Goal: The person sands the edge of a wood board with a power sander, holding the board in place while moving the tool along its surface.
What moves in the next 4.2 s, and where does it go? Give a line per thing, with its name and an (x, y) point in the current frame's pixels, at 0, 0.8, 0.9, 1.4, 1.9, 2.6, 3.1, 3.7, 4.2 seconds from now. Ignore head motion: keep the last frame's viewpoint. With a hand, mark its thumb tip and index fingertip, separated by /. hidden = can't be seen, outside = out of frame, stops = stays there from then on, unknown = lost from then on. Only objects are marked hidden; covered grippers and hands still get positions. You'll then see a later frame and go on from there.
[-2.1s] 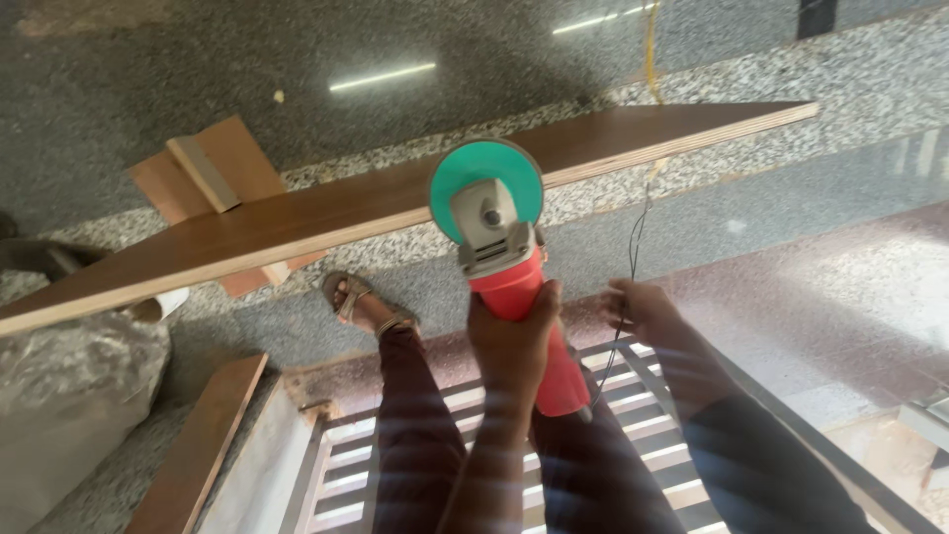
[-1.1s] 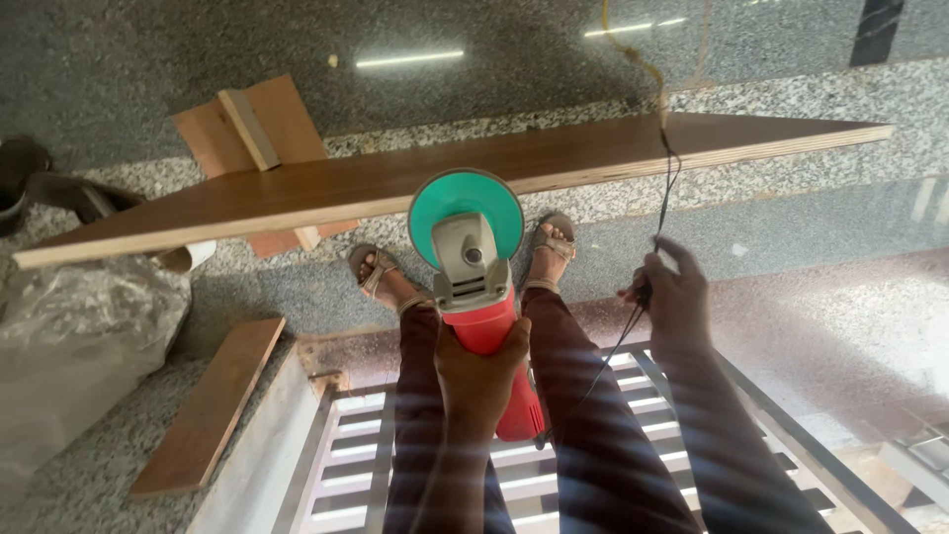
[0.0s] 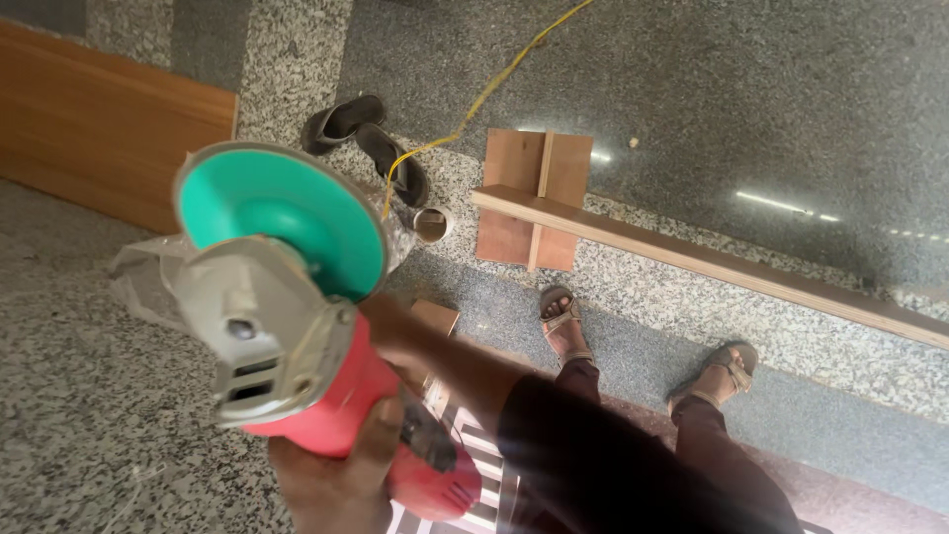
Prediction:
red power sander with green disc: (326, 378) (471, 282) (467, 279) (497, 294) (477, 284) (477, 280) (555, 309) (555, 306) (608, 329)
yellow and black power cord: (394, 171) (483, 241) stops
left hand: (393, 403)/(330, 355) (501, 294)/(477, 277) (494, 291)/(473, 276) (515, 313)/(489, 293) (497, 298)/(474, 282) (504, 292)/(482, 276) (580, 324)/(550, 306) (591, 318)/(562, 301) (636, 341)/(599, 316)
right hand: (363, 288)/(351, 288) (510, 312)/(476, 325) (505, 309)/(470, 326) (530, 328)/(496, 316) (508, 317)/(485, 304) (514, 313)/(481, 322) (585, 343)/(554, 332) (589, 342)/(561, 338) (628, 354)/(586, 349)

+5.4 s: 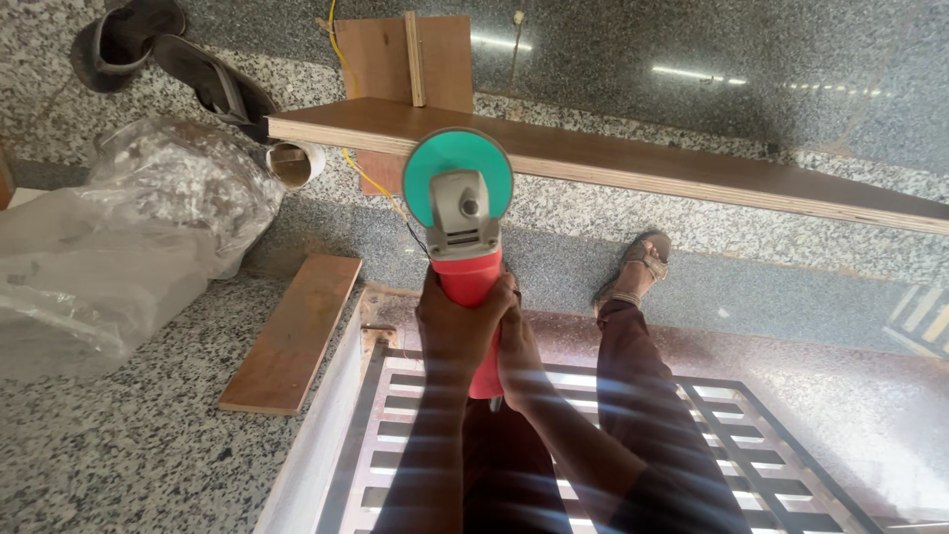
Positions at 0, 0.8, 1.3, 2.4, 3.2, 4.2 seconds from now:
red power sander with green disc: (469, 270) (514, 279) (591, 287) (580, 285) (654, 296) (749, 299)
left hand: (511, 281)/(471, 259) (566, 289)/(523, 266) (636, 300)/(586, 274) (650, 295)/(600, 267) (734, 310)/(682, 285) (830, 323)/(771, 293)
right hand: (519, 297)/(486, 294) (596, 320)/(553, 304) (627, 321)/(589, 301) (625, 318)/(586, 303) (685, 328)/(642, 310) (774, 330)/(716, 315)

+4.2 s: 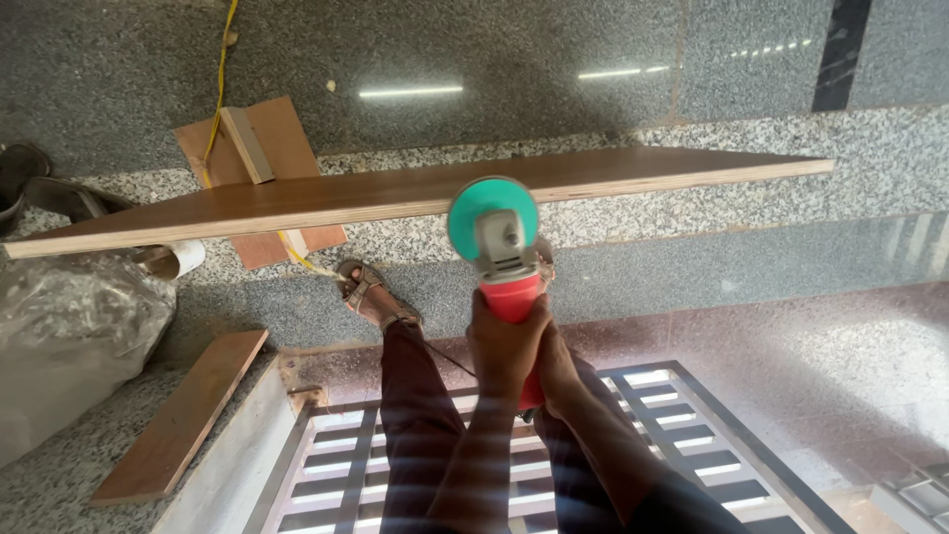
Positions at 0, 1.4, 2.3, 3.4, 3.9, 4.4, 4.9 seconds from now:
red power sander with green disc: (509, 289) (490, 287) (600, 274) (404, 293) (375, 299) (355, 299) (319, 301)
left hand: (543, 297)/(503, 281) (538, 291)/(501, 278) (637, 289)/(591, 274) (409, 303)/(378, 293) (381, 310)/(352, 299) (345, 314)/(321, 307) (309, 320)/(285, 305)
right hand: (551, 311)/(521, 307) (539, 312)/(513, 309) (624, 305)/(588, 295) (456, 317)/(440, 304) (420, 320)/(400, 307) (408, 328)/(391, 315) (385, 333)/(370, 321)

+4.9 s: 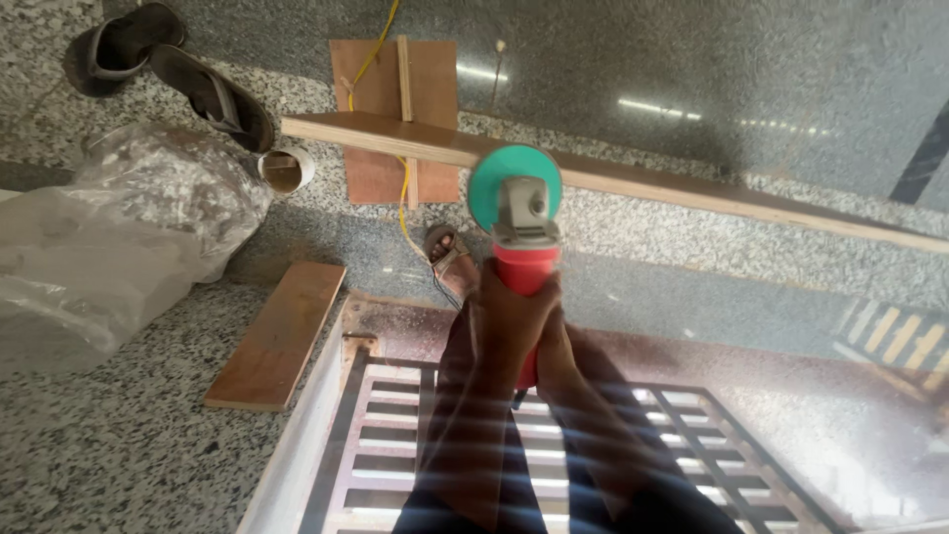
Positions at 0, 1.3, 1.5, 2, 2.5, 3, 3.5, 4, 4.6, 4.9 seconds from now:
red power sander with green disc: (525, 261) (393, 237) (370, 234) (222, 256) (187, 232) (199, 235) (235, 204) (240, 205) stops
left hand: (560, 278)/(515, 258) (400, 248)/(366, 244) (376, 247)/(344, 241) (234, 261)/(255, 259) (199, 231)/(200, 222) (211, 240)/(222, 220) (241, 222)/(255, 197) (247, 216)/(263, 196) (247, 216)/(269, 192) (246, 215)/(271, 195)
right hand: (569, 306)/(534, 290) (448, 226)/(412, 222) (422, 228)/(393, 226) (281, 333)/(286, 327) (209, 351)/(213, 318) (289, 361)/(301, 329) (408, 412)/(433, 343) (320, 350)/(348, 301) (200, 279)/(230, 268) (204, 278)/(234, 267)

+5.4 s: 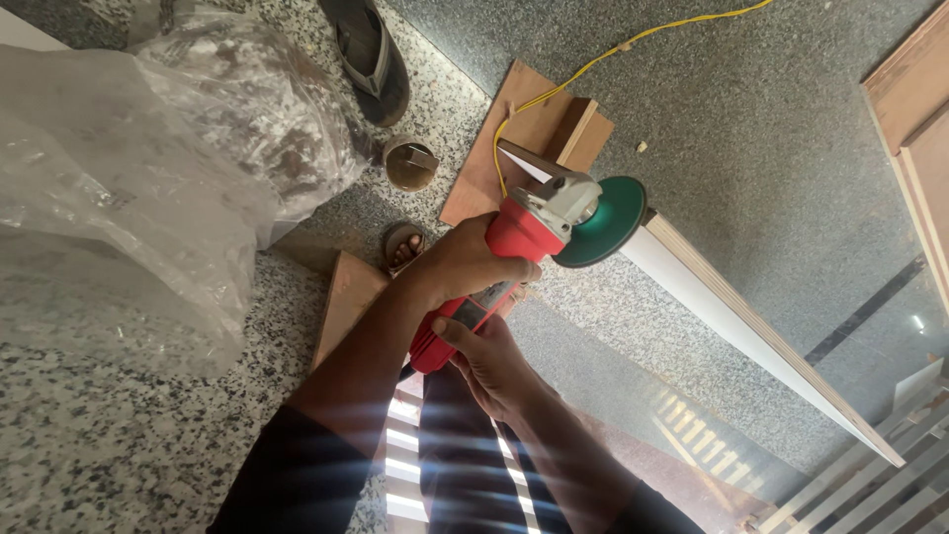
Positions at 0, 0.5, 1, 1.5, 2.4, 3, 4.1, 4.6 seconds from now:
red power sander with green disc: (516, 245) (516, 245) (520, 243) (505, 230) (531, 233) (523, 223) (491, 209) (482, 193)
left hand: (534, 277)/(530, 246) (535, 277)/(531, 244) (538, 276)/(534, 241) (523, 255)/(518, 234) (546, 270)/(544, 232) (538, 259)/(535, 227) (508, 234)/(504, 222) (497, 213)/(492, 204)
right hand: (440, 321)/(432, 297) (438, 319)/(435, 292) (440, 317)/(432, 295) (437, 301)/(433, 283) (446, 310)/(441, 286) (443, 298)/(439, 279) (430, 272)/(426, 261) (432, 249)/(427, 245)

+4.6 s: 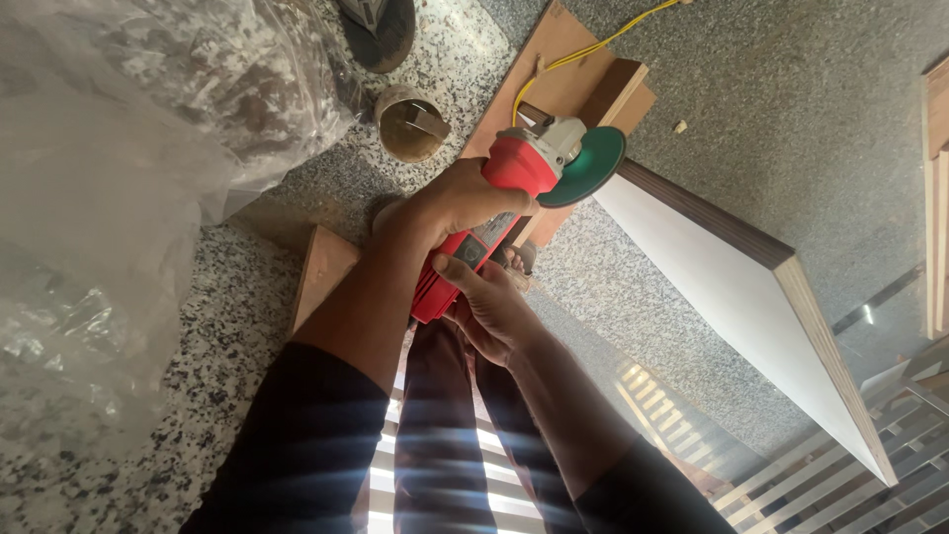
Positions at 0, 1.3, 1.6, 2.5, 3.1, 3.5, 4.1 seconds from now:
red power sander with green disc: (510, 181) (536, 215) (520, 183) (509, 174) (502, 162) (514, 171) (511, 187)
left hand: (527, 209)/(516, 191) (552, 251)/(540, 219) (533, 212)/(521, 198) (526, 204)/(513, 187) (521, 186)/(508, 180) (529, 200)/(516, 187) (525, 217)/(509, 200)
right hand: (443, 255)/(432, 242) (444, 299)/(434, 270) (446, 263)/(440, 243) (442, 252)/(430, 240) (448, 229)/(433, 227) (448, 246)/(433, 238) (439, 267)/(425, 253)

